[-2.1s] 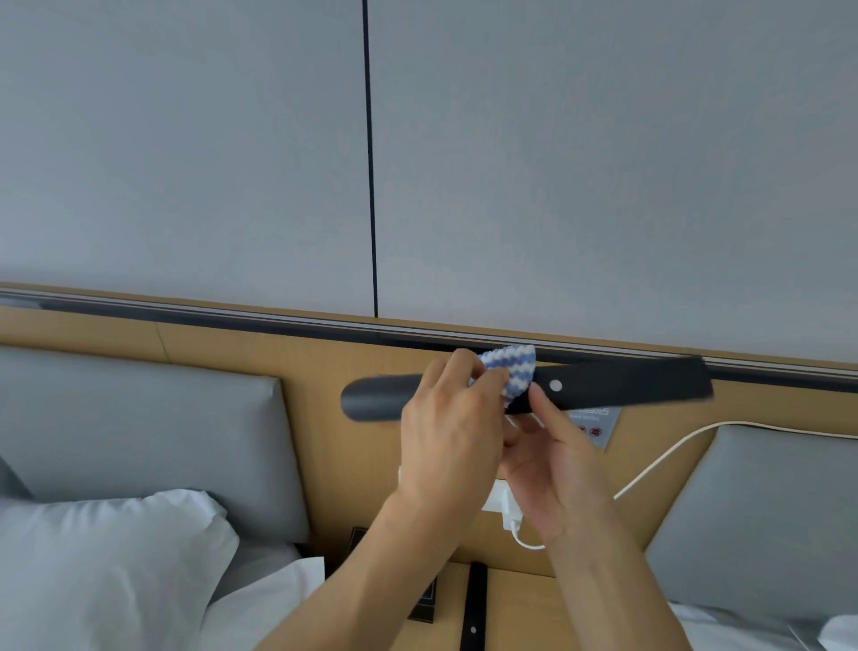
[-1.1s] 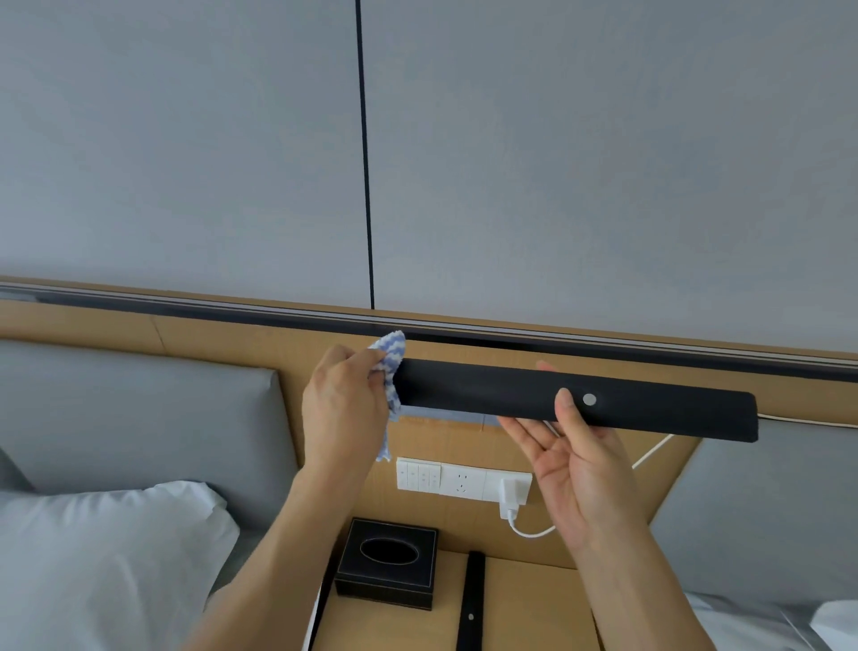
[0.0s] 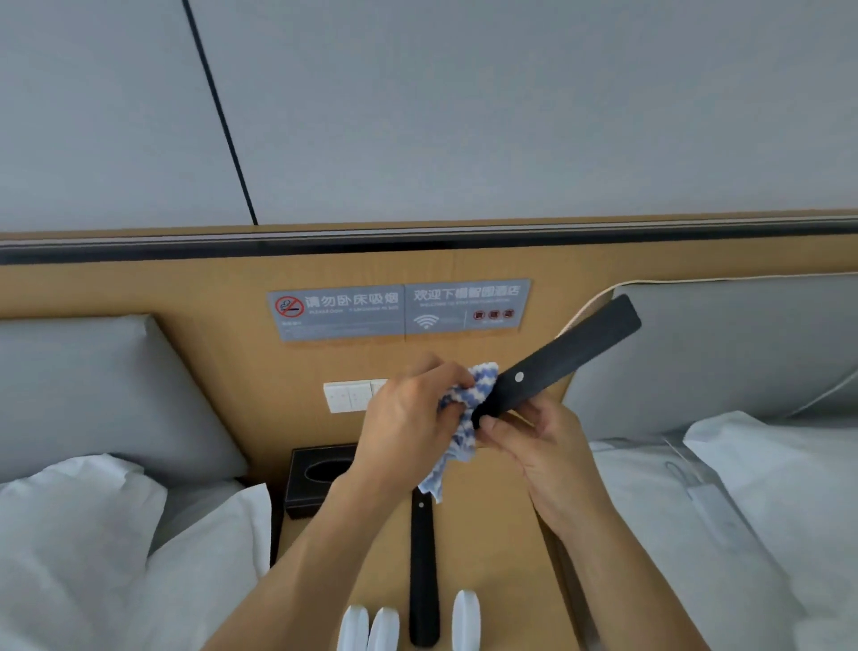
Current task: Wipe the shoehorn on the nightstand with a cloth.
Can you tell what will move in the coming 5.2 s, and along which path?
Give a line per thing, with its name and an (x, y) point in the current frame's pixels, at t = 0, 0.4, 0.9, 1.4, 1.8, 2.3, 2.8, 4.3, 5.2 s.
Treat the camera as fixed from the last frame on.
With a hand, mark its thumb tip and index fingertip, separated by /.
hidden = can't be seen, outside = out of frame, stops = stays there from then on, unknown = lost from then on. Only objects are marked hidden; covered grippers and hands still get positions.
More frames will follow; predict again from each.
blue and white striped cloth: (460, 419) (470, 455) (447, 491) (399, 507) (375, 532) (357, 535) (330, 560) (359, 373) (317, 180)
long black shoehorn: (499, 395) (579, 428) (569, 493) (525, 525) (508, 516) (497, 508) (506, 517) stops
long black shoehorn: (424, 557) (424, 557) (424, 557) (424, 557) (424, 557) (424, 557) (391, 493) (297, 421) (321, 331)
left hand: (453, 402)/(467, 383) (463, 440)/(473, 422) (438, 469)/(448, 449) (391, 485)/(387, 467) (362, 515)/(363, 494) (346, 521)/(348, 499) (318, 549)/(318, 523) (343, 387)/(348, 367) (288, 178)/(304, 172)
right hand: (483, 422)/(485, 389) (549, 450)/(570, 426) (554, 491)/(576, 492) (515, 521)/(534, 521) (501, 519)/(521, 515) (476, 507)/(499, 491) (414, 542)/(433, 523) (383, 397)/(360, 380) (390, 349)/(361, 326)

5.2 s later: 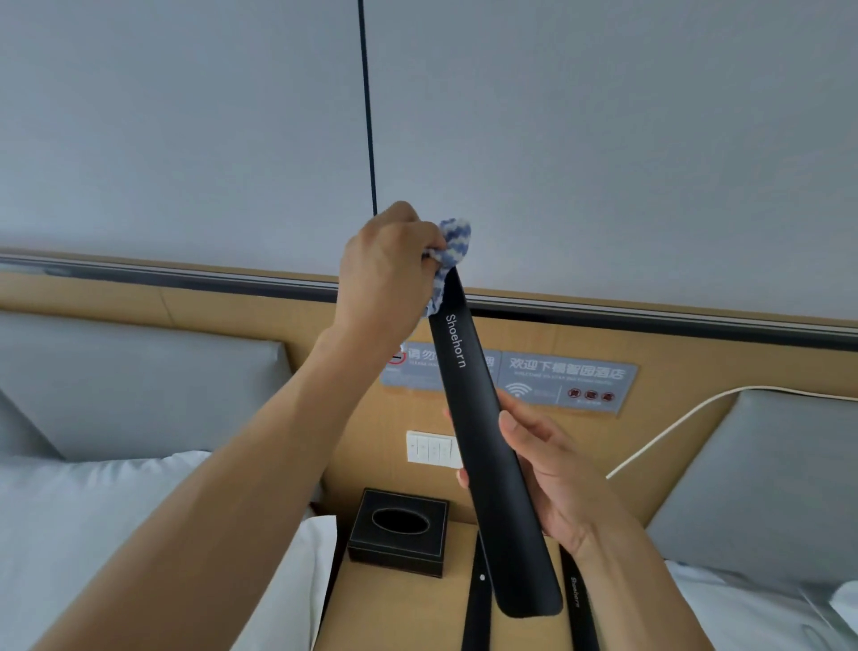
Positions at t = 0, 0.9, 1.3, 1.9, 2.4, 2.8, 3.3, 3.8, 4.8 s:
blue and white striped cloth: (448, 255) (514, 423) (505, 417) (392, 415) (469, 452) (442, 495) (426, 483) (480, 427) (485, 371)
long black shoehorn: (475, 416) (505, 414) (542, 413) (545, 416) (520, 418) (481, 429) (467, 464) (468, 472) (467, 448)
left hand: (424, 252)/(438, 247) (488, 420)/(487, 434) (472, 434)/(484, 430) (368, 423)/(383, 423) (461, 438)/(473, 432) (454, 446)/(462, 442) (428, 433)/(436, 429) (457, 441)/(468, 428) (460, 373)/(482, 361)
right hand: (490, 418)/(464, 390) (515, 396)/(493, 381) (552, 401)/(527, 392) (560, 407)/(544, 388) (504, 414)/(477, 403) (465, 459)/(461, 425) (466, 469)/(464, 448) (470, 468)/(456, 433) (468, 450)/(471, 412)

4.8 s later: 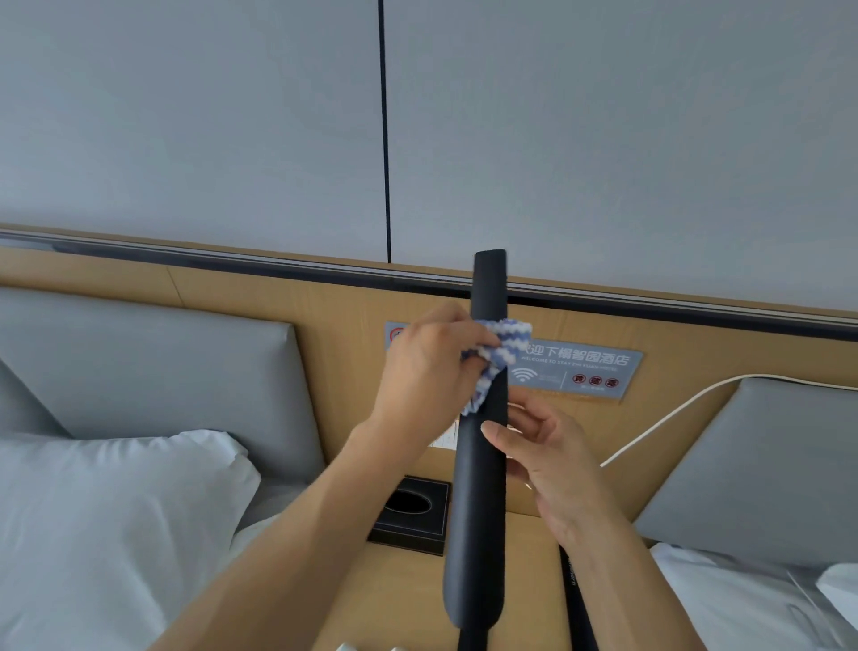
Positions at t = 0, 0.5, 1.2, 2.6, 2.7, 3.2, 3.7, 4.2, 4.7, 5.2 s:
blue and white striped cloth: (499, 352) (485, 379) (412, 369) (533, 486) (541, 492) (520, 527) (483, 559) (434, 582) (429, 587) (424, 594)
long black shoehorn: (484, 423) (516, 404) (539, 407) (581, 464) (601, 476) (714, 551) (670, 603) (576, 621) (551, 597) (543, 602)
left hand: (474, 353)/(495, 342) (471, 378)/(476, 369) (402, 374)/(406, 364) (529, 463)/(549, 448) (535, 472)/(554, 458) (517, 511)/(533, 500) (477, 552)/(488, 540) (428, 579)/(434, 563) (421, 588)/(428, 570) (417, 592)/(426, 574)
right hand: (480, 428)/(483, 392) (472, 433)/(484, 383) (549, 406)/(556, 375) (552, 483)/(559, 452) (576, 494)/(582, 463) (698, 556)/(704, 547) (653, 592)/(680, 611) (560, 613)/(587, 622) (537, 586)/(559, 593) (532, 597)/(558, 596)

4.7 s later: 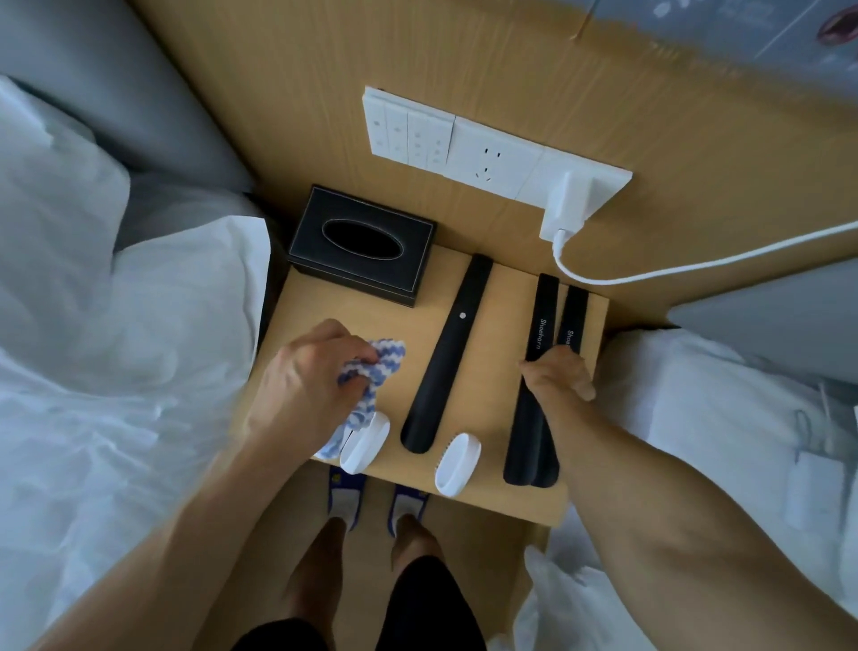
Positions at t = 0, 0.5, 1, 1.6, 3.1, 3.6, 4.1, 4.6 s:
blue and white striped cloth: (369, 383) (360, 388) (335, 400) (310, 414) hidden hidden hidden hidden
long black shoehorn: (446, 352) (446, 352) (450, 352) (446, 353) outside hidden hidden outside
left hand: (356, 381)/(370, 361) (351, 384)/(367, 364) (325, 390)/(344, 373) (294, 398)/(313, 381) unknown
right hand: (521, 359)/(544, 368) (511, 365)/(542, 367) (424, 353)/(464, 351) (438, 353)/(462, 343) unknown

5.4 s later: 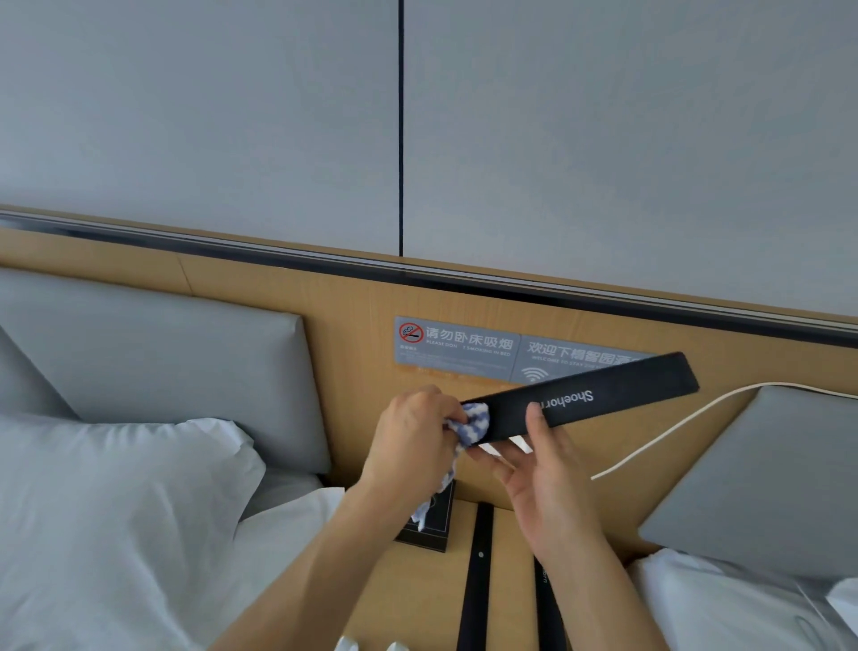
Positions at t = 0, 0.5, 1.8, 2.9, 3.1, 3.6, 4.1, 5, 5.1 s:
blue and white striped cloth: (464, 432) (450, 492) (480, 299) (498, 424) (433, 423) (420, 442) (524, 491) (477, 590) (466, 603)
long black shoehorn: (530, 408) (510, 431) (495, 453) (566, 430) (571, 431) (553, 433) (574, 474) (674, 618) (651, 629)
left hand: (446, 434)/(463, 425) (469, 441)/(478, 440) (456, 291)/(470, 293) (474, 430)/(488, 423) (411, 429)/(433, 417) (400, 444)/(410, 440) (515, 474)/(529, 460) (473, 569)/(480, 546) (461, 580)/(468, 558)
right hand: (524, 408)/(505, 395) (480, 462)/(488, 426) (487, 470)/(472, 444) (564, 424)/(559, 410) (578, 427)/(569, 400) (556, 427)/(542, 401) (544, 484)/(530, 461) (662, 638)/(681, 646) (642, 639)/outside

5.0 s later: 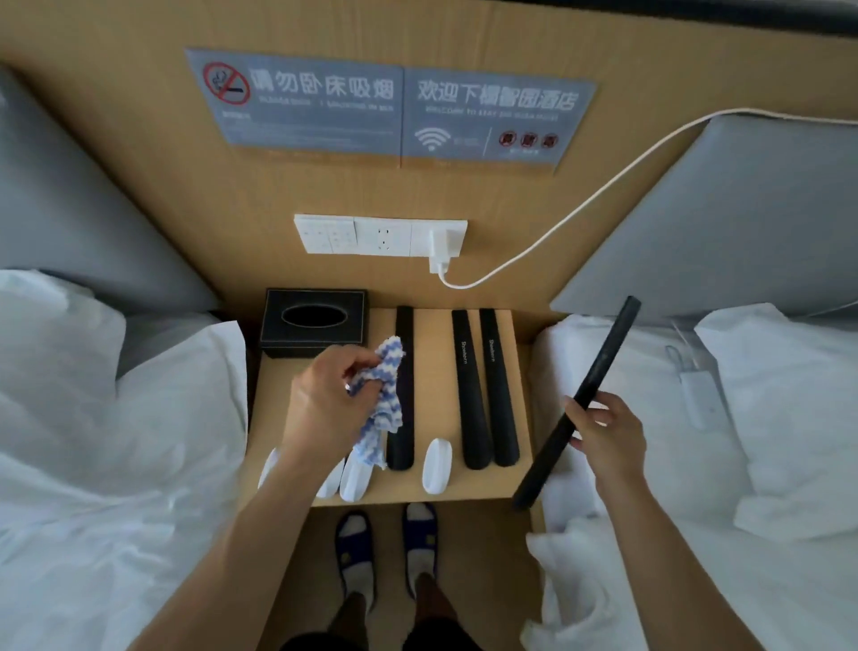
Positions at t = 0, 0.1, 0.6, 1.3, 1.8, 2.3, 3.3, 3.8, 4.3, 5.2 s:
blue and white striped cloth: (381, 400) (372, 412) (354, 447) (332, 442) (314, 436) (290, 400) (406, 175) outside outside (394, 190)
long black shoehorn: (579, 403) (546, 400) (419, 360) (422, 536) stops
long black shoehorn: (404, 387) (404, 387) (404, 387) (404, 387) (398, 385) (396, 390) (413, 213) (391, 172) (436, 158) (488, 180)
left hand: (375, 382)/(379, 359) (366, 393)/(370, 372) (342, 433)/(349, 412) (319, 432)/(324, 414) (302, 427)/(306, 408) (281, 385)/(282, 365) (365, 175)/(387, 165) outside outside (356, 215)/(374, 202)
right hand: (562, 396)/(577, 397) (544, 397)/(561, 402) (449, 381)/(469, 374) (402, 377)/(421, 357) (392, 390)/(413, 374) (395, 369)/(390, 370) (427, 207)/(386, 172) (412, 185)/(368, 155) (448, 137)/(407, 98) (519, 166)/(491, 148)

